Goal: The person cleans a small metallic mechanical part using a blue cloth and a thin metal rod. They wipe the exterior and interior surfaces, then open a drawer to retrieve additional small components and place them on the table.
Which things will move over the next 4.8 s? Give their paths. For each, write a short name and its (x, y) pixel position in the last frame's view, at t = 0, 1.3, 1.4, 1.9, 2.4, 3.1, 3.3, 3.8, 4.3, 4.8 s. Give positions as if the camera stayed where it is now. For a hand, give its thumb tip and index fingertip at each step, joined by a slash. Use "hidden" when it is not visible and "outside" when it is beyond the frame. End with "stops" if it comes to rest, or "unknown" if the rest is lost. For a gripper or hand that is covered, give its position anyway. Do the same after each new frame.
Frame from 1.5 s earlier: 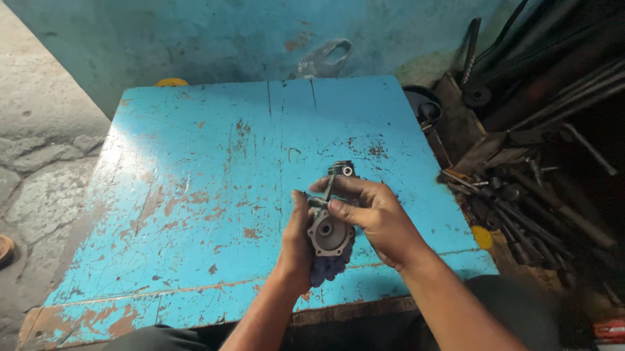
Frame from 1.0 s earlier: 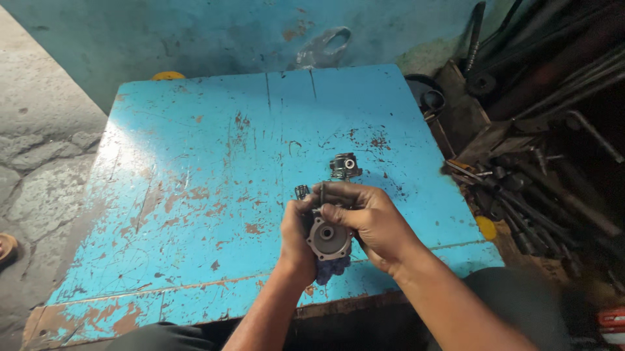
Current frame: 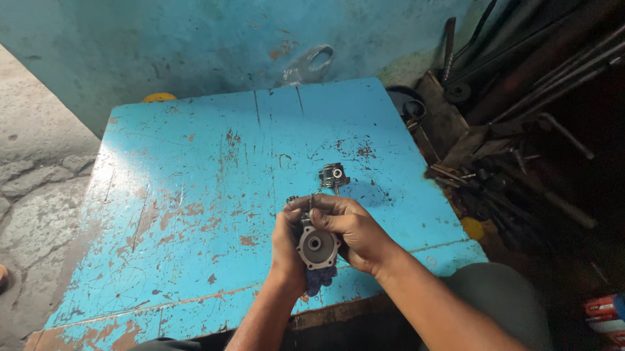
left hand: (292, 210)/(317, 212) (288, 211)/(316, 216) (287, 211)/(315, 214) (288, 211)/(315, 219) (289, 213)/(311, 213) (285, 211)/(314, 220) (289, 211)/(316, 218) (286, 210)/(312, 218) (292, 214)/(321, 222) (292, 213)/(323, 224)
right hand: (313, 211)/(295, 207) (307, 213)/(291, 207) (306, 212)/(291, 207) (308, 212)/(292, 208) (306, 216)/(292, 211) (305, 215)/(290, 209) (306, 216)/(291, 207) (302, 220)/(299, 198) (310, 229)/(299, 209) (309, 223)/(296, 205)

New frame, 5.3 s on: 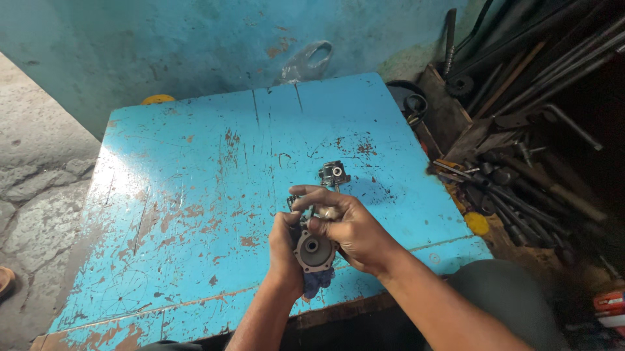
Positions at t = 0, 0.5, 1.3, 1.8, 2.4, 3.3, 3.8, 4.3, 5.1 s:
metal carburetor body: (314, 250) (314, 248) (312, 247) (314, 248) (321, 212) (323, 211) (322, 205) (328, 206) (221, 182)
blue cloth: (316, 282) (317, 281) (317, 280) (319, 282) (317, 266) (321, 265) (314, 260) (315, 263) (247, 229)
left hand: (291, 213)/(322, 222) (291, 211)/(320, 221) (287, 213)/(316, 216) (285, 214)/(316, 214) (290, 200)/(323, 203) (320, 210)/(332, 220) (316, 205)/(325, 221) (305, 204)/(330, 223) (193, 183)/(231, 185)
right hand: (307, 228)/(295, 213) (306, 225)/(294, 208) (308, 226)/(296, 188) (306, 222)/(296, 192) (338, 180)/(310, 170) (339, 181)/(312, 171) (332, 181)/(311, 182) (351, 162)/(322, 200) (409, 130)/(366, 133)

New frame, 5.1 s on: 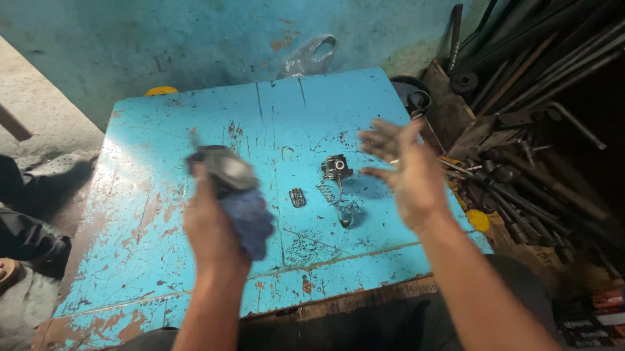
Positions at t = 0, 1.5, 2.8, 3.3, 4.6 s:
metal carburetor body: (225, 173) (169, 181) (129, 176) (153, 173) (152, 173)
blue cloth: (250, 220) (212, 220) (178, 217) (197, 214) (199, 215)
coil spring: (327, 193) (327, 193) (327, 193) (327, 193) (339, 221)
left hand: (197, 173)/(235, 176) (136, 183)/(174, 173) (86, 188)/(136, 170) (116, 179)/(166, 169) (115, 178)/(172, 174)
right hand: (415, 123)/(371, 126) (350, 207)/(357, 209) (352, 334)/(359, 318) outside (349, 237)/(331, 211)

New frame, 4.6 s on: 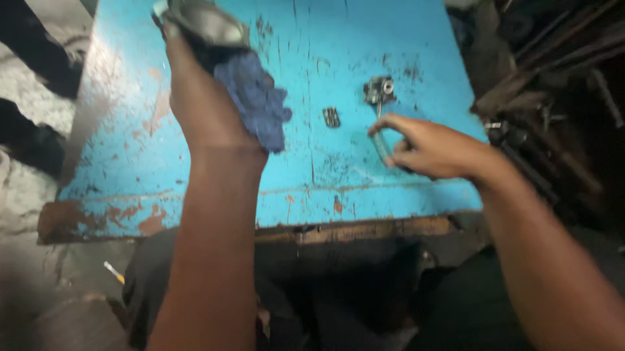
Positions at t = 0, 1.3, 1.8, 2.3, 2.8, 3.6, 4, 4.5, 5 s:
metal carburetor body: (207, 29) (229, 33) (234, 34) (236, 27) (235, 51) (243, 44) (238, 39) (246, 37) (296, 56)
blue cloth: (254, 99) (269, 103) (276, 105) (279, 102) (272, 95) (271, 101) (275, 102) (281, 106) (312, 118)
dark metal part with ring port and stem: (379, 91) (379, 91) (379, 91) (379, 91) (379, 91) (379, 91) (379, 91) (380, 95) (401, 290)
small bent metal clip: (378, 128) (378, 128) (375, 126) (376, 126) (349, 306) hidden hidden hidden hidden
left hand: (162, 21)/(228, 39) (188, 23)/(246, 35) (195, 25)/(249, 37) (195, 21)/(252, 38) (201, 27)/(248, 45) (197, 26)/(243, 33) (197, 28)/(246, 37) (209, 25)/(259, 41) (266, 41)/(301, 56)
right hand: (389, 164)/(373, 135) (325, 304)/(318, 293) (375, 130)/(375, 120) (375, 131)/(375, 128) (363, 299)/(352, 299) (342, 295)/(344, 288) (316, 304)/(308, 288) (375, 110)/(370, 85) (415, 307)/(415, 290)

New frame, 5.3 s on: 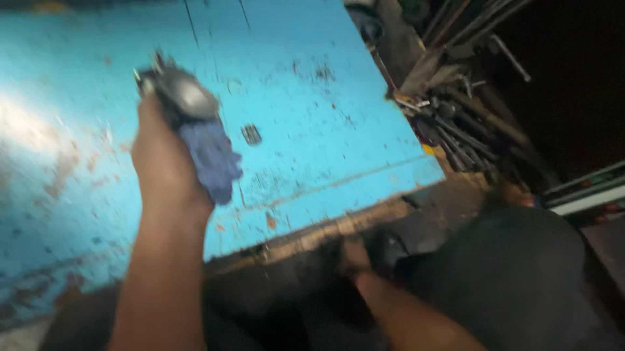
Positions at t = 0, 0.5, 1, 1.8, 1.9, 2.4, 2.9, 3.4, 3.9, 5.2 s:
metal carburetor body: (183, 95) (176, 95) (147, 96) (140, 100) (140, 96) (139, 94) (127, 92) (122, 91) (133, 92) outside
blue cloth: (212, 158) (204, 162) (188, 164) (183, 165) (185, 164) (184, 164) (179, 164) (177, 162) (182, 163) (31, 217)
small black ribbed plate: (251, 135) (251, 135) (251, 135) (251, 135) (251, 135) (251, 135) (252, 135) (248, 136) (298, 120) hidden
thin metal needle rod: (272, 185) (272, 185) (272, 185) (253, 150) (251, 146) (256, 128) (269, 129) (282, 130) (296, 131) hidden
left hand: (143, 86)/(189, 91) (139, 87)/(185, 95) (95, 82)/(155, 91) (90, 86)/(141, 93) (91, 86)/(142, 94) (88, 84)/(148, 94) (73, 80)/(133, 87) (70, 85)/(133, 89) (80, 83)/(144, 95) outside
right hand: (337, 245)/(339, 235) (334, 250)/(342, 227) (305, 246)/(308, 244) (269, 179)/(274, 175) (270, 159)/(274, 157) (252, 147)/(271, 132) (246, 143)/(260, 130) (261, 143)/(252, 131) (305, 108)/(300, 117) (268, 148)/(277, 153)

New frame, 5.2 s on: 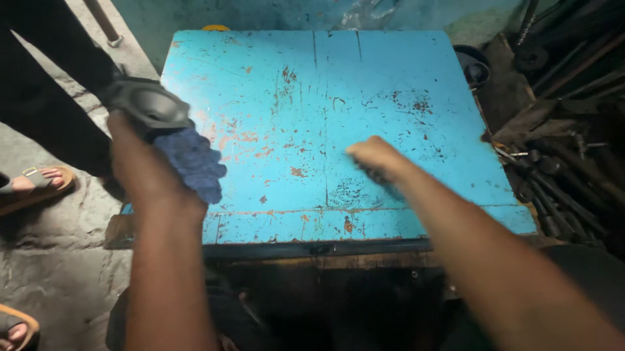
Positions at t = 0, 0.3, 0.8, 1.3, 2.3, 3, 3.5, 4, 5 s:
metal carburetor body: (151, 107) (67, 126) (102, 131) (121, 134) (161, 143) (323, 111) (349, 127) (360, 148) (366, 155)
blue cloth: (193, 163) (147, 168) (170, 163) (166, 155) (205, 162) (336, 158) (355, 168) (358, 183) (362, 198)
small black ribbed plate: hidden (487, 119) (607, 110) outside hidden hidden hidden hidden hidden
thin metal needle rod: hidden (477, 155) (544, 146) (584, 141) (456, 210) (451, 145) (434, 147) (426, 133) (455, 145)
left hand: (109, 106)/(148, 96) (28, 152)/(86, 112) (71, 162)/(130, 139) (94, 160)/(140, 136) (130, 160)/(159, 137) (305, 106)/(331, 106) (334, 108)/(361, 114) (336, 125)/(357, 128) (346, 133)/(365, 136)
right hand: (351, 155)/(358, 161) (483, 107)/(488, 119) (616, 92)/(605, 115) outside (486, 174)/(478, 194) (453, 95)/(458, 125) (435, 100)/(438, 129) (426, 86)/(431, 116) (461, 93)/(462, 126)

